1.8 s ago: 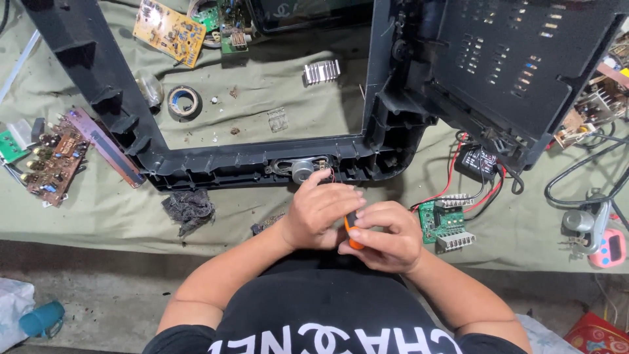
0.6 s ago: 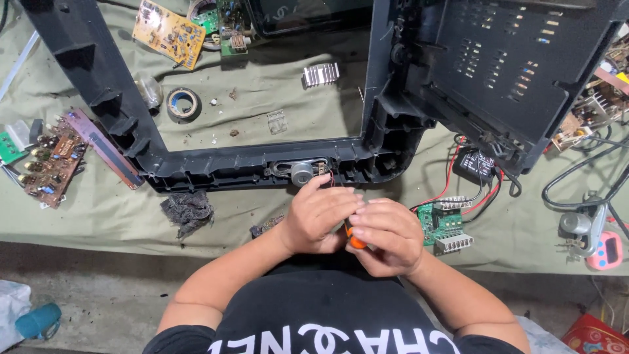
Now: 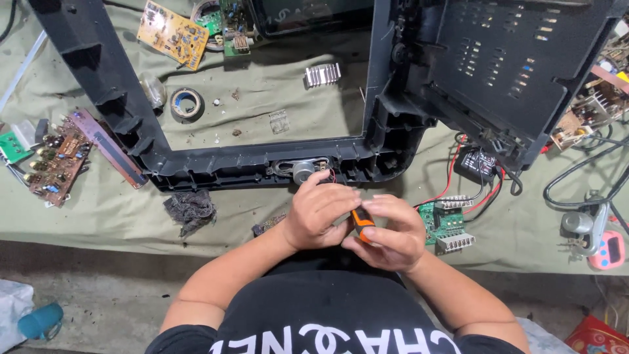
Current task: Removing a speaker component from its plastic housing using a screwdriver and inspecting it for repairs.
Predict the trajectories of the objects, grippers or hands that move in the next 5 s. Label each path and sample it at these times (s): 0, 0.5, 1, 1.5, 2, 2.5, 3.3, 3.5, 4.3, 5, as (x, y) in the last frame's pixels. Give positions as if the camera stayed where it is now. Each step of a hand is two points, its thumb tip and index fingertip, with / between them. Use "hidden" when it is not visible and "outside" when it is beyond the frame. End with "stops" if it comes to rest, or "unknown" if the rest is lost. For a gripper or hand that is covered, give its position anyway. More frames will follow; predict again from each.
orange and black screwdriver: (360, 214) (358, 215) (360, 214) (359, 220) (358, 224) (354, 236) (359, 217) (359, 215) (361, 208) (358, 206)
left hand: (353, 214)/(360, 204) (352, 212)/(359, 203) (353, 215)/(357, 206) (357, 216)/(361, 208) (350, 225)/(358, 219) (346, 223)/(358, 214) (348, 206)/(358, 203) (350, 209)/(366, 203) (354, 200)/(361, 194) (344, 199)/(337, 180)
right hand: (347, 241)/(362, 232) (344, 240)/(356, 232) (352, 240)/(366, 238) (350, 246)/(356, 246) (345, 264)/(363, 253) (353, 258)/(353, 258) (354, 249)/(364, 248) (361, 250)/(360, 244) (355, 240)/(369, 236) (361, 236)/(371, 234)

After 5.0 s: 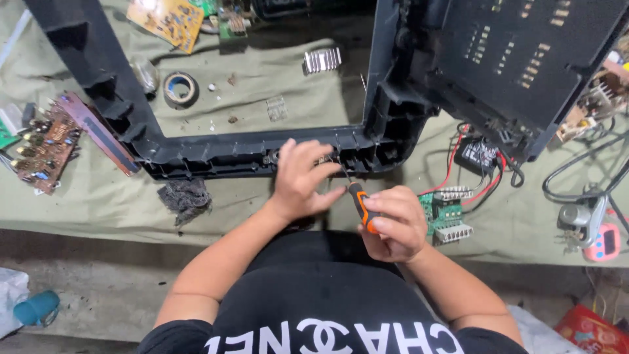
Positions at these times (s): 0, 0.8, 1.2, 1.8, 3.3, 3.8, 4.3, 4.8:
orange and black screwdriver: (359, 196) (394, 195) (403, 204) (389, 207) (407, 191) (394, 195) (366, 198) (292, 161)
oval metal speaker: (291, 155) (286, 157) (290, 157) (291, 157) (307, 162) (303, 172) (229, 174) (230, 171)
left hand: (344, 189)/(337, 169) (340, 162)/(337, 161) (340, 154)/(336, 159) (344, 154)/(338, 158) (315, 177)/(313, 148) (301, 191)/(305, 177) (211, 170)/(241, 166) (207, 160)/(242, 168)
right hand: (361, 226)/(371, 225) (409, 222)/(418, 214) (404, 220)/(412, 210) (386, 216)/(395, 207) (413, 183)/(436, 166) (402, 189)/(431, 169) (383, 193)/(408, 168) (302, 156)/(308, 123)

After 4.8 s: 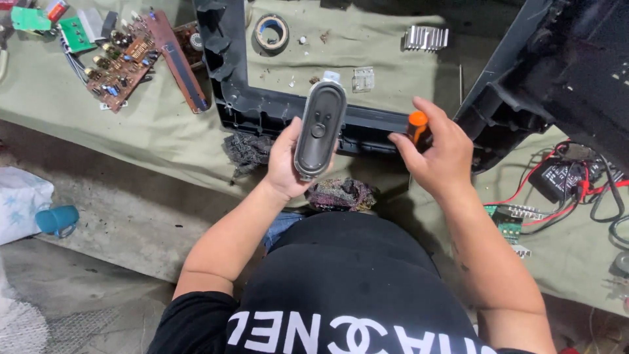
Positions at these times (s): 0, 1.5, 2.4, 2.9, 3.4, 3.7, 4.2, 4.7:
orange and black screwdriver: (418, 133) (440, 210) stops
oval metal speaker: (318, 130) (334, 89) (349, 132) (337, 125) (340, 129) (352, 134) (339, 121) (350, 141)
dirty purple multicolored rag: (340, 195) (320, 193) (362, 91) (332, 159) (329, 179) (344, 153) (323, 206) (410, 117)
left hand: (296, 113)/(329, 129) (322, 58)/(346, 60) (337, 99)/(363, 99) (321, 93)/(342, 111) (324, 95)/(342, 114) (333, 105)/(344, 129) (319, 86)/(330, 112) (362, 124)/(370, 100)
right hand: (393, 132)/(416, 98) (339, 210)/(329, 186) (377, 131)/(368, 101) (352, 186)/(338, 171) (354, 205)/(339, 188) (360, 184)/(350, 178) (352, 223)/(336, 218) (435, 140)/(441, 127)

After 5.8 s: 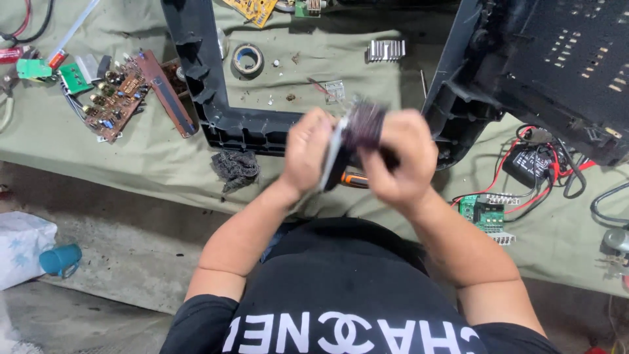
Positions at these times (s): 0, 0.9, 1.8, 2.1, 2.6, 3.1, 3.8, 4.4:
oval metal speaker: (336, 153) (329, 160) (330, 157) (322, 145) (330, 152) (265, 139) (257, 140) (288, 109)
dirty purple multicolored rag: (366, 128) (356, 129) (360, 145) (321, 193) (333, 186) (319, 195) (332, 149) (360, 153)
left hand: (327, 121)/(335, 137) (331, 122)/(336, 142) (320, 126)/(325, 144) (299, 114)/(306, 134) (316, 122)/(318, 139) (249, 127)/(242, 113) (234, 121)/(254, 135) (267, 92)/(275, 107)
right hand: (361, 141)/(361, 138) (354, 139)/(357, 132) (355, 158)/(360, 158) (327, 212)/(325, 205) (338, 212)/(334, 193) (331, 209)/(329, 204) (345, 156)/(341, 149) (375, 169)/(377, 170)

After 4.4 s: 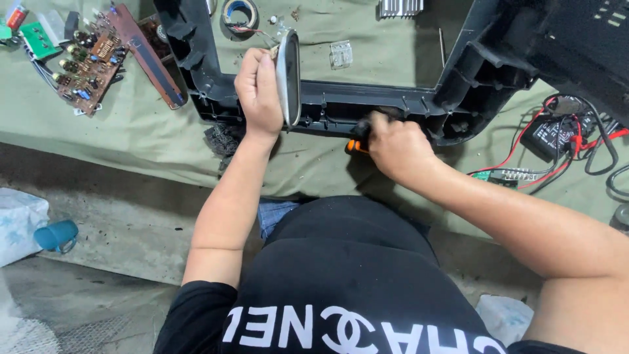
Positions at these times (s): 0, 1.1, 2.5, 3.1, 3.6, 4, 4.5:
oval metal speaker: (288, 79) (271, 75) (300, 103) (323, 77) (364, 102) (363, 114) (340, 91)
dirty purple multicolored rag: (366, 126) (366, 128) (323, 150) (355, 92) (382, 67) (377, 149) (365, 121)
left hand: (263, 58)/(272, 76) (247, 50)/(261, 71) (268, 76)/(284, 87) (313, 80)/(315, 76) (375, 132)/(355, 93) (372, 137)/(368, 104) (327, 94)/(336, 85)
right hand: (381, 143)/(383, 144) (374, 145)/(374, 142) (336, 173)/(315, 165) (351, 117)/(341, 92) (380, 89)/(377, 66) (370, 100)/(374, 113) (361, 128)/(360, 118)

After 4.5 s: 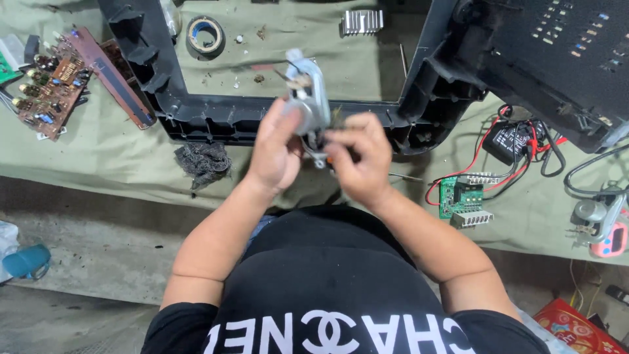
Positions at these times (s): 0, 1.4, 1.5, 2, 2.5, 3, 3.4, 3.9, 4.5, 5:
oval metal speaker: (308, 106) (324, 142) (324, 140) (323, 148) (341, 106) (292, 113) (302, 122) (318, 149) (308, 140) (303, 136)
dirty purple multicolored rag: (332, 136) (373, 107) (363, 113) (366, 128) (359, 151) (369, 145) (338, 165) (354, 132) (349, 143) (386, 128)
left hand: (296, 110)/(304, 100) (318, 151)/(329, 119) (320, 147)/(329, 116) (335, 176)/(334, 124) (311, 145)/(316, 95) (271, 106)/(279, 99) (287, 115)/(286, 81) (323, 155)/(317, 96) (338, 167)/(299, 94) (328, 161)/(301, 94)
right hand: (329, 142)/(328, 133) (393, 69)/(393, 77) (366, 95)/(370, 95) (348, 129)/(349, 98) (386, 95)/(383, 97) (388, 114)/(366, 109) (325, 158)/(325, 152) (363, 99)/(365, 102) (323, 140)/(333, 131) (374, 111)/(386, 105)

